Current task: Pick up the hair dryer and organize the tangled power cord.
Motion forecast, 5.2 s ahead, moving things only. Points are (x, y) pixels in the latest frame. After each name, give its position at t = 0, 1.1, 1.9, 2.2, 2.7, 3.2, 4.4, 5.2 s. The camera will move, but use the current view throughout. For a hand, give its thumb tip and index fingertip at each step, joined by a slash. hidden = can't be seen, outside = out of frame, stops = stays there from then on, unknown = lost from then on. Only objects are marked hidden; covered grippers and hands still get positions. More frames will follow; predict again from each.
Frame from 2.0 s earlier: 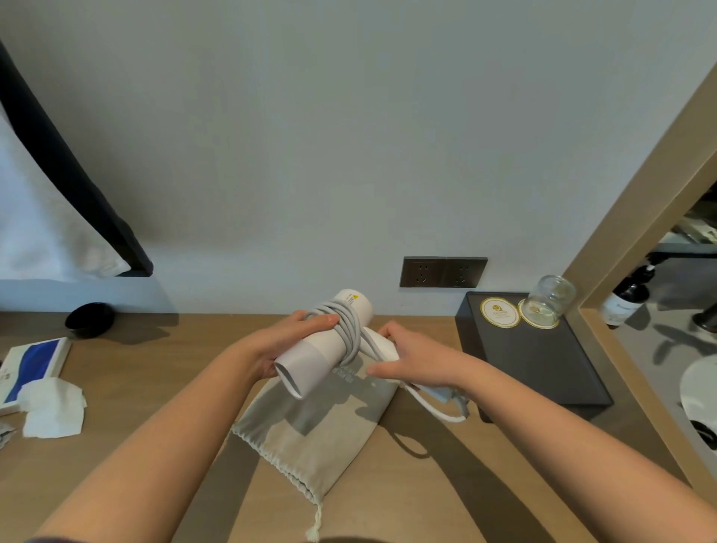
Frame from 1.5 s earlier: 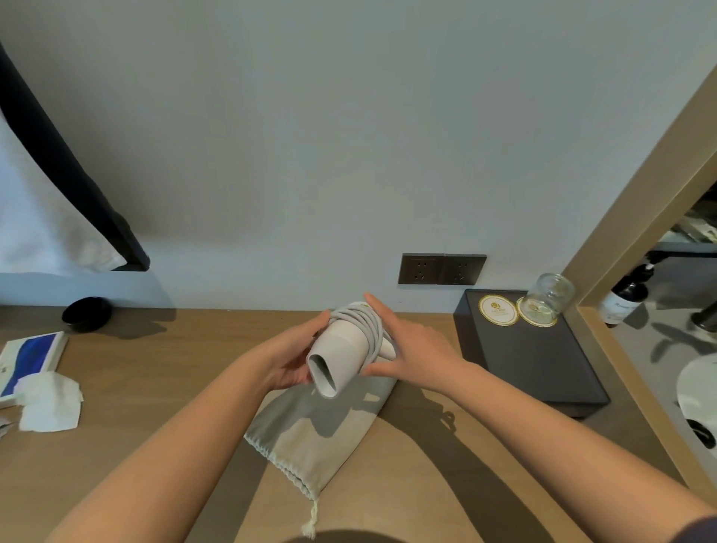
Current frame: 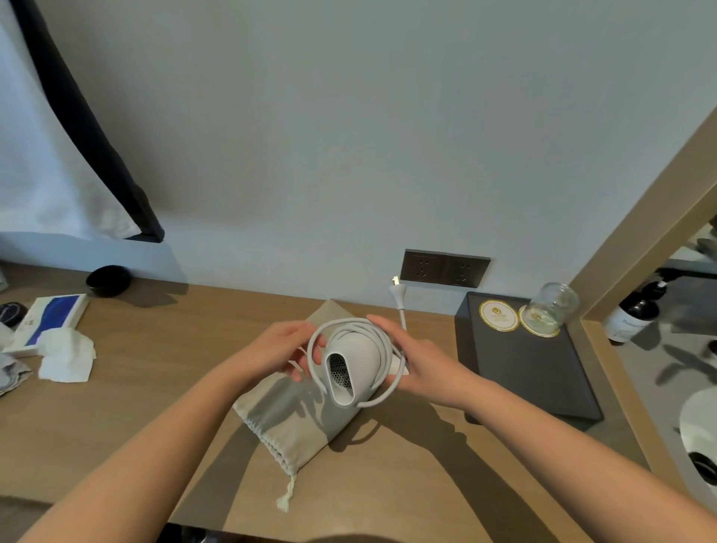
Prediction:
white hair dryer with cord: (361, 356) (362, 328) (367, 292) (358, 290) (324, 350) (317, 343) (357, 306) (364, 335)
left hand: (319, 329)/(327, 349) (290, 371)/(310, 356) (316, 337)/(329, 323) (333, 332)/(318, 337) (336, 312)/(326, 306) (316, 296)/(321, 298) (347, 340)/(354, 356) (358, 373)/(355, 366)
right hand: (371, 379)/(365, 314) (373, 368)/(387, 324) (365, 308)/(365, 320) (363, 326)/(367, 310) (362, 362)/(361, 335) (368, 359)/(368, 336) (371, 353)/(382, 306) (361, 383)/(378, 331)

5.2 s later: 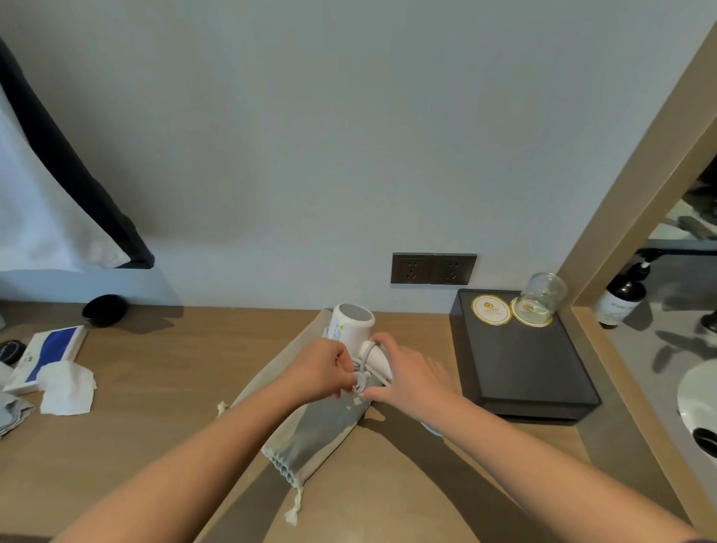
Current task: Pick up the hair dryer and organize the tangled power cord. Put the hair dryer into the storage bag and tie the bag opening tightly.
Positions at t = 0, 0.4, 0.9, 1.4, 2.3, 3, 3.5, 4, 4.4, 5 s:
white hair dryer with cord: (356, 341) (351, 367) (359, 370) (338, 381) (297, 414) (259, 480) (286, 453) (298, 438) (285, 444) (318, 434)
beige drawstring storage bag: (314, 414) (314, 414) (314, 414) (314, 414) (295, 365) (294, 390) (286, 386) (294, 376) (289, 376) (286, 375)
left hand: (353, 379)/(349, 373) (360, 372)/(354, 354) (321, 367)/(308, 371) (240, 440)/(260, 404) (252, 410)/(255, 421) (274, 411)/(265, 414) (252, 409)/(253, 413) (251, 417)/(260, 412) (264, 395)/(269, 395) (258, 396)/(264, 397)
right hand: (357, 389)/(371, 336) (354, 386)/(371, 351) (367, 384)/(380, 352) (347, 394)/(361, 371) (309, 421)/(320, 410) (280, 464)/(279, 503) (308, 445)/(302, 485) (317, 436)/(302, 473) (297, 440)/(313, 451) (334, 430)/(326, 461)

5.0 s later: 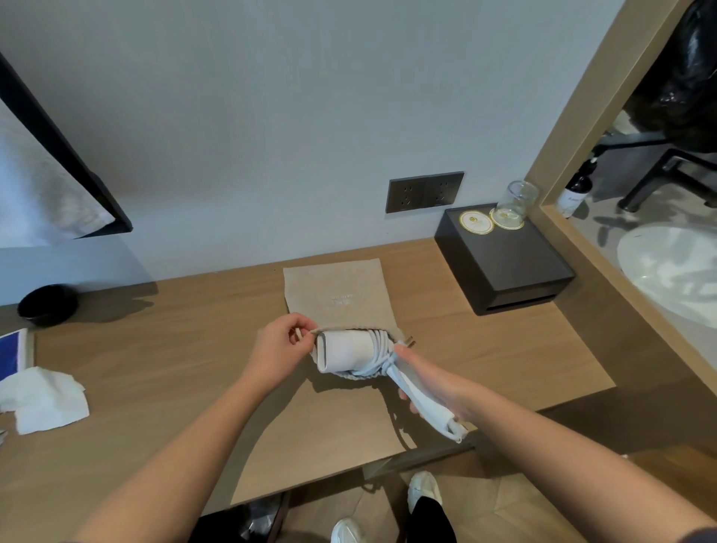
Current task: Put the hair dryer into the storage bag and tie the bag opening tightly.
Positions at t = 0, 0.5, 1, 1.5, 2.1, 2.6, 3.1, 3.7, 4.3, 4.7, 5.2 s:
white hair dryer with cord: (373, 355) (373, 357) (372, 349) (372, 354) (356, 350) (348, 334) (349, 333) (339, 298) hidden hidden hidden
beige drawstring storage bag: (341, 306) (342, 302) (339, 302) (340, 304) (336, 302) (317, 295) (323, 290) (326, 287) (349, 273) (358, 274) (362, 269)
left hand: (310, 336)/(318, 334) (328, 333)/(337, 324) (333, 330)/(339, 333) (325, 332)/(334, 331) (307, 338)/(319, 336) (281, 318)/(297, 319) (277, 294)/(299, 292) (266, 262)/(265, 263) (297, 226)/(300, 236) (309, 250)/(285, 264) (281, 232)/(284, 246)
right hand: (396, 344)/(389, 374) (379, 326)/(380, 350) (358, 342)/(385, 352) (369, 364)/(369, 369) (350, 349)/(346, 353) (353, 330)/(350, 335) (376, 335)/(384, 329) (385, 281)/(384, 301) (424, 225)/(426, 240) (430, 210)/(429, 230) (449, 190)/(443, 209)

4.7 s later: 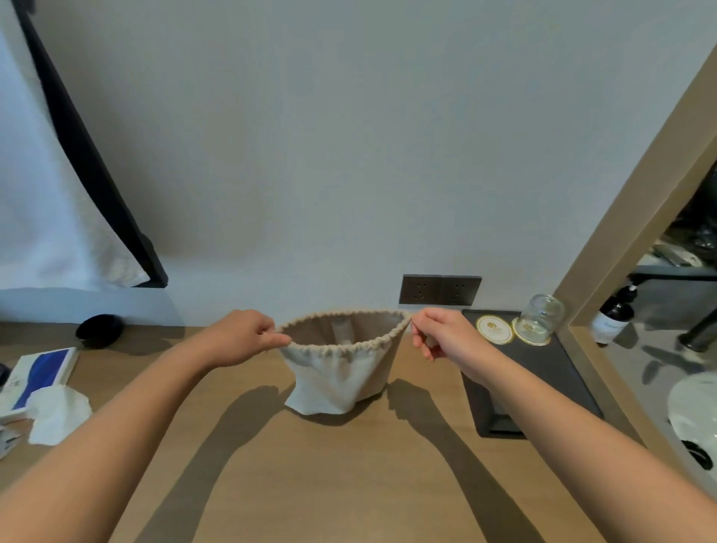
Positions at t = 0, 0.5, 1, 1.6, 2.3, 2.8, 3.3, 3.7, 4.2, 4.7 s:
beige drawstring storage bag: (339, 365) (348, 360) (347, 357) (341, 357) (339, 368) (339, 367) (337, 362) (338, 363) (334, 364) (367, 349)
left hand: (289, 336)/(261, 346) (268, 316)/(266, 330) (231, 296)/(226, 309) (233, 286)/(233, 293) (322, 345)/(288, 339) (324, 337)/(291, 335) (303, 308)/(274, 327) (281, 305)/(257, 325) (311, 328)/(307, 309) (369, 370)/(360, 312)
right hand: (416, 318)/(410, 338) (439, 301)/(430, 318) (467, 290)/(458, 308) (460, 297)/(448, 308) (432, 322)/(417, 321) (358, 330)/(378, 334) (389, 311)/(403, 330) (404, 310)/(416, 329) (335, 329)/(335, 310) (369, 305)/(374, 292)

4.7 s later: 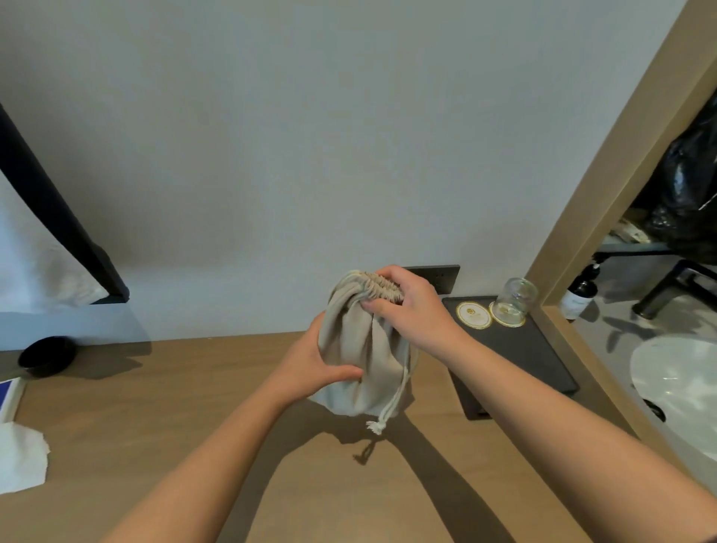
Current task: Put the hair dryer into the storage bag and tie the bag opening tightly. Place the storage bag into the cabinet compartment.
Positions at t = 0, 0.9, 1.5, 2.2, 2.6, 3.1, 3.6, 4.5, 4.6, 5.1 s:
beige drawstring storage bag: (362, 349) (586, 524) outside outside outside outside outside outside outside outside
left hand: (366, 371)/(350, 312) (528, 454)/(501, 409) (507, 520)/(449, 488) outside outside outside outside outside/(372, 531) outside/(397, 534) (419, 529)/(412, 497)
right hand: (362, 304)/(366, 290) (572, 432)/(518, 457) outside outside outside outside (479, 542)/(488, 513) (458, 529)/(470, 493) outside/(466, 508) (447, 530)/(443, 497)

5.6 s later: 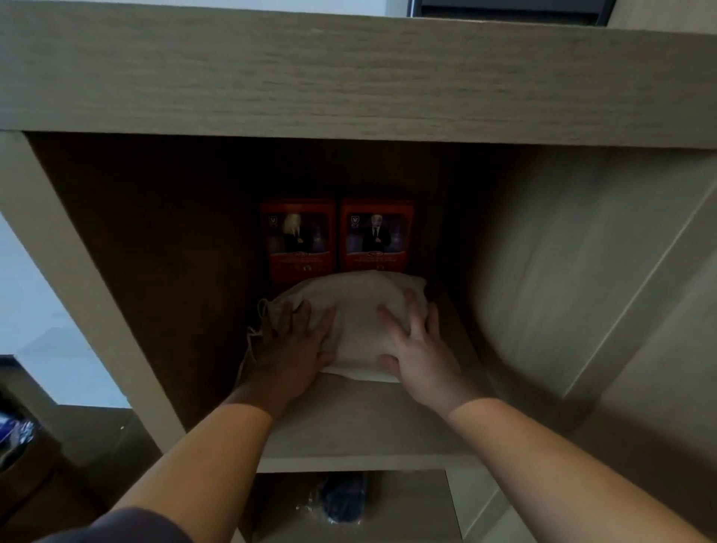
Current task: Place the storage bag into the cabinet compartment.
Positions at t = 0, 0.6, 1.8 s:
left hand: (333, 348)/(331, 305) (362, 397)/(347, 355) (348, 374)/(327, 331)
right hand: (378, 356)/(379, 305) (387, 394)/(388, 346) (391, 384)/(395, 335)

